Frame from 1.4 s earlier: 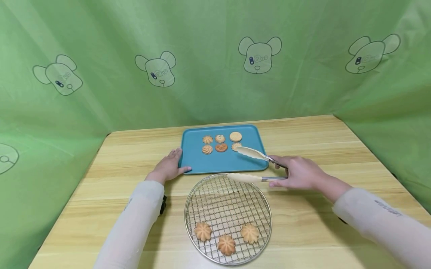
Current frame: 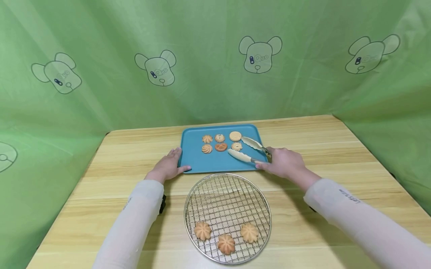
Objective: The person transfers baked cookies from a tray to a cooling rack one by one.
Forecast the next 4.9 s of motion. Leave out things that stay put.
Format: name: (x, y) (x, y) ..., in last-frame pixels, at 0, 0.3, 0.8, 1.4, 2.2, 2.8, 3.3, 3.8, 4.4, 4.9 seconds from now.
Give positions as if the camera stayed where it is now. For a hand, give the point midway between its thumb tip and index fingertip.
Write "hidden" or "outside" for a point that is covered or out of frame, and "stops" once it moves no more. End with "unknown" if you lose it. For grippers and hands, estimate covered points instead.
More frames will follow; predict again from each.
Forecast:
metal tongs with cream tips: (257, 154) (256, 153) (255, 154) (256, 153) (247, 163) (232, 181) (226, 194) (224, 201) (224, 203) (226, 194)
pale ridged ring cookie: (237, 146) (237, 146) (236, 146) (236, 143) (223, 156) (206, 177) (198, 194) (195, 204) (196, 206) (196, 208)
right hand: (272, 155) (271, 156) (271, 156) (272, 155) (263, 166) (251, 183) (245, 194) (242, 200) (243, 202) (244, 193)

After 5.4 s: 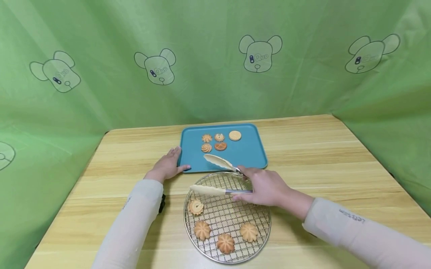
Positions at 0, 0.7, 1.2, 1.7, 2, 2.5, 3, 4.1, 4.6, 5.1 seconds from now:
metal tongs with cream tips: (228, 179) (235, 163) (239, 158) (240, 156) (240, 154) (239, 153) (238, 152) (243, 150) (244, 160) (244, 172)
brown pretzel-shaped cookie: (221, 146) (221, 146) (221, 146) (221, 146) (221, 146) (221, 146) (221, 145) (221, 142) (219, 153) (215, 172)
right hand: (246, 180) (252, 164) (254, 159) (256, 156) (255, 155) (254, 154) (253, 154) (258, 152) (261, 161) (262, 173)

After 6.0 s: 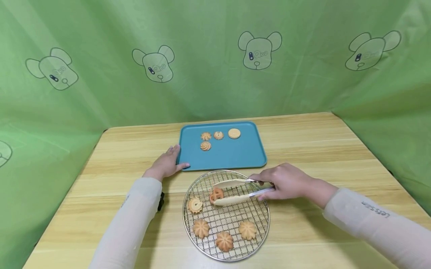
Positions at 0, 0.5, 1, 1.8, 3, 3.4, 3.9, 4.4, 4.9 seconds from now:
metal tongs with cream tips: (246, 188) (246, 197) (246, 200) (243, 188) (233, 162) (229, 158) (226, 155) stops
brown pretzel-shaped cookie: (217, 196) (217, 208) (217, 212) stops
right hand: (264, 187) (263, 194) (262, 195) (260, 186) (250, 163) (245, 158) (242, 155) stops

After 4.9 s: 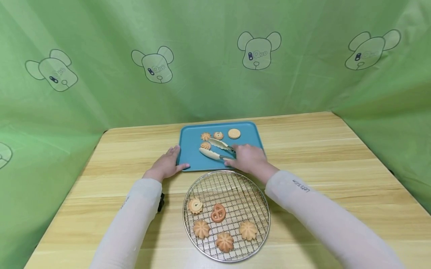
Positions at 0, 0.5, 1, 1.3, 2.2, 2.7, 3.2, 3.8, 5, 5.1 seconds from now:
metal tongs with cream tips: (224, 152) (225, 152) (227, 153) (230, 151) (242, 158) (253, 168) (260, 178) (263, 188) (268, 194) (267, 192)
golden swirl cookie: (205, 146) (206, 146) (208, 145) (208, 144) (212, 155) (221, 169) (227, 184) (234, 198) (240, 208) (240, 208)
right hand: (238, 155) (239, 154) (242, 154) (245, 153) (259, 159) (269, 168) (276, 178) (281, 186) (286, 189) (285, 188)

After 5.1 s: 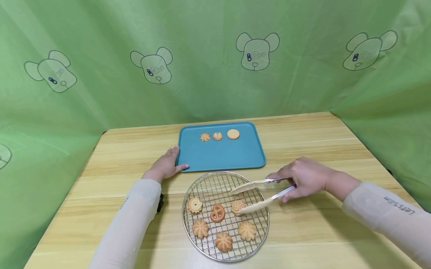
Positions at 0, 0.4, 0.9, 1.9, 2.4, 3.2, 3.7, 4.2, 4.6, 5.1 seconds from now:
metal tongs with cream tips: (266, 192) (261, 181) (254, 169) (248, 147) (249, 144) (249, 142) (248, 142) (250, 141) (253, 139) (257, 145)
right hand: (284, 188) (277, 179) (269, 169) (263, 148) (264, 145) (262, 146) (261, 146) (263, 143) (266, 145) (270, 147)

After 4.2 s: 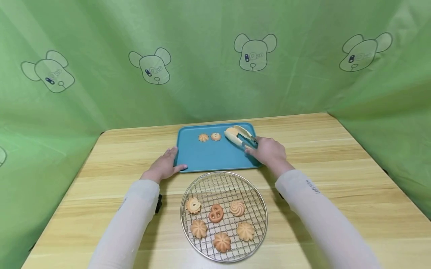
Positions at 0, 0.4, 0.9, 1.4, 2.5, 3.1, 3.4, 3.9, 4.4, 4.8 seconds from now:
metal tongs with cream tips: (248, 141) (252, 139) (255, 145) (257, 150) (259, 171) (254, 179) (250, 179) (239, 182) stops
flat round pale cookie: (232, 132) (235, 129) (235, 136) (234, 143) (231, 169) (225, 180) (220, 181) (210, 188) stops
right hand: (261, 144) (264, 145) (268, 147) (273, 153) (276, 172) (270, 178) (265, 179) (254, 181) stops

